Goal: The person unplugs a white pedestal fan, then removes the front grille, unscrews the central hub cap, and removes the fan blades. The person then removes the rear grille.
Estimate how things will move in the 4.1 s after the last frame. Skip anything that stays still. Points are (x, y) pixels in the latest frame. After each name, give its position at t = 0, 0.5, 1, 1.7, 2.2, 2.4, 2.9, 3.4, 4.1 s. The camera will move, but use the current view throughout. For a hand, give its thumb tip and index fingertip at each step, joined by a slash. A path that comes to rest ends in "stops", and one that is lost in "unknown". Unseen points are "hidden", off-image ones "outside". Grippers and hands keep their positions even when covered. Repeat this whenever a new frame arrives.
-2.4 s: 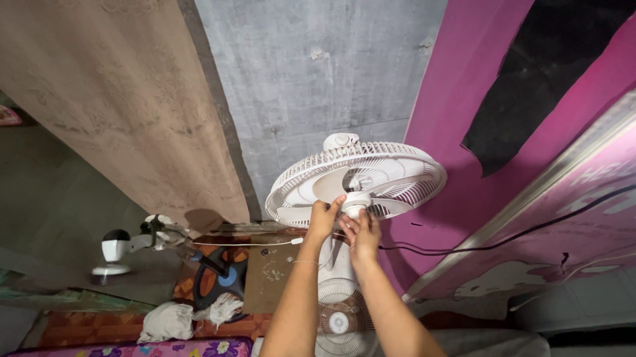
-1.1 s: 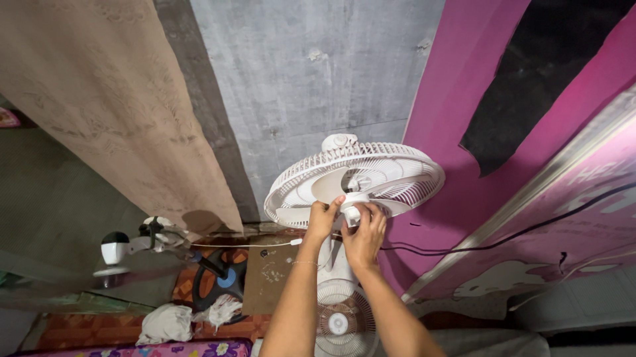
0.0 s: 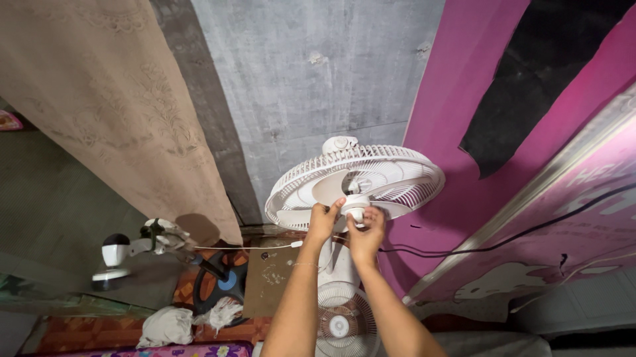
right hand: (348, 215)/(365, 208) (361, 214)/(343, 218) (377, 216)/(372, 217) (346, 226)/(345, 211) (350, 226)/(345, 210) (346, 221)/(357, 207) (364, 214)/(355, 216) (370, 214)/(350, 222) (347, 225)/(353, 209)

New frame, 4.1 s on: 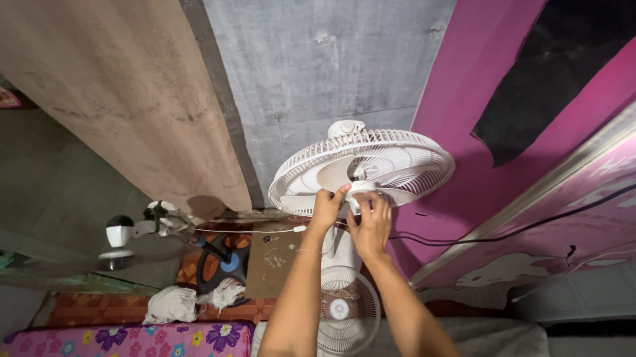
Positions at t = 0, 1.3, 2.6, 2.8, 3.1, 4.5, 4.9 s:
small white hub cap: (359, 203) (357, 202) (370, 227) (365, 227) (362, 226) (334, 291) (334, 301)
left hand: (348, 186)/(346, 199) (345, 187)/(343, 200) (343, 186)/(337, 182) (341, 196)/(326, 181) (340, 212)/(324, 193) (327, 295)/(328, 288) (324, 308)/(329, 298)
right hand: (350, 212)/(358, 196) (355, 203)/(363, 202) (378, 221)/(360, 228) (372, 224)/(362, 225) (361, 229)/(367, 218) (333, 299)/(334, 283) (332, 306)/(332, 293)

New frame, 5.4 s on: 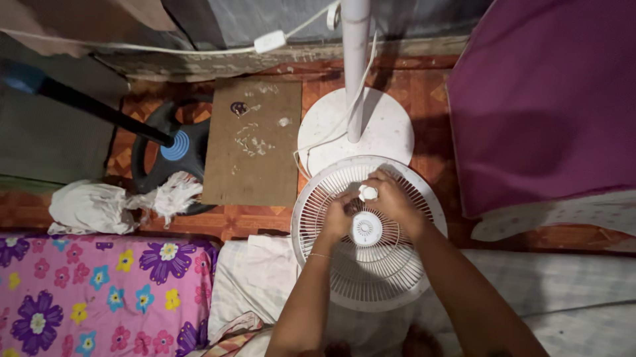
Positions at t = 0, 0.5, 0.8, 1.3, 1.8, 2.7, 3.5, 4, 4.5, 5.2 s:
small white hub cap: (368, 192) (366, 204) (364, 206) (364, 206) (369, 206) hidden hidden hidden hidden hidden
left hand: (358, 211)/(359, 193) (363, 217)/(363, 202) (362, 217)/(361, 202) (361, 216)/(362, 203) (364, 215)/(360, 200) outside unknown
right hand: (368, 203)/(363, 182) (369, 213)/(360, 197) (366, 215)/(361, 198) (365, 216)/(361, 200) (366, 212)/(362, 189) unknown

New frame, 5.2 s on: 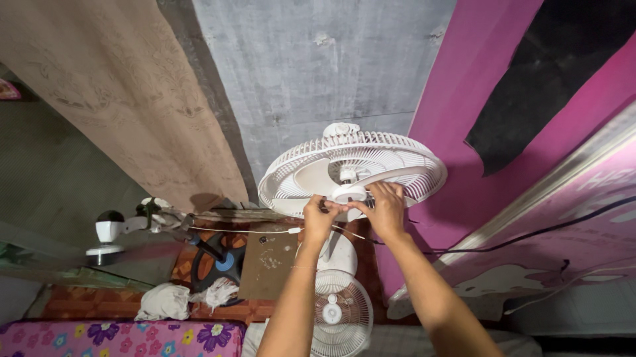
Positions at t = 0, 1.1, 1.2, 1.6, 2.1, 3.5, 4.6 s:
white five-blade fan propeller: (349, 195) (349, 198) (349, 199) (349, 201) (350, 205) (350, 206) (344, 210)
left hand: (341, 206)/(336, 196) (345, 202)/(335, 200) (345, 202)/(336, 199) (346, 204)/(334, 203) (346, 209)/(341, 204) (351, 215)/(340, 210) (342, 213)/(337, 207)
right hand: (350, 204)/(366, 187) (352, 201)/(366, 185) (352, 202)/(366, 186) (351, 205)/(364, 180) (357, 212)/(367, 170) (356, 215)/(371, 169) (350, 214)/(363, 204)

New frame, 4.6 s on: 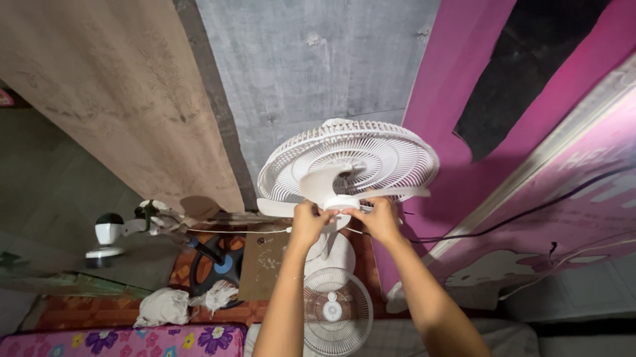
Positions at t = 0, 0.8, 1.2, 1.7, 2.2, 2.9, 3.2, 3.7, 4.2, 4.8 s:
white five-blade fan propeller: (341, 205) (302, 250) (296, 266) (300, 275) (307, 277) (319, 301) (322, 304) (322, 310) (325, 313) (326, 314)
left hand: (337, 211)/(332, 206) (304, 245)/(293, 241) (299, 263)/(289, 260) (299, 279)/(292, 277) (303, 286)/(298, 287) (316, 306)/(313, 306) (319, 309)/(316, 307) (320, 316)/(317, 310) (326, 322)/(324, 322) (325, 324)/(324, 319)
right hand: (345, 212)/(358, 202) (321, 243)/(327, 231) (316, 260)/(320, 250) (318, 271)/(324, 263) (318, 279)/(324, 273) (328, 302)/(333, 299) (331, 305)/(333, 303) (332, 311)/(334, 309) (335, 315)/(338, 313) (337, 310)/(341, 311)

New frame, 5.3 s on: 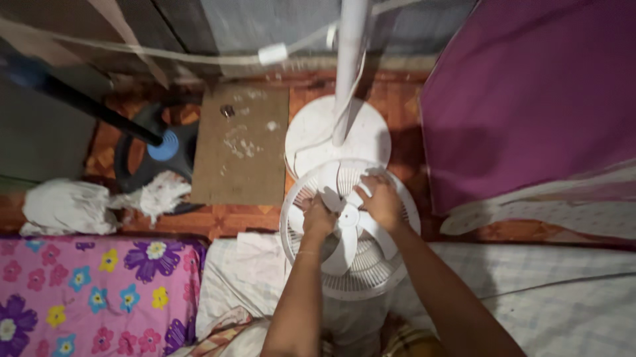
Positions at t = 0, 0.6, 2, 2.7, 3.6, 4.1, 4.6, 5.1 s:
left hand: (339, 214)/(316, 191) (342, 135)/(302, 73) unknown
right hand: (356, 188)/(363, 177) (391, 98)/(406, 65) unknown

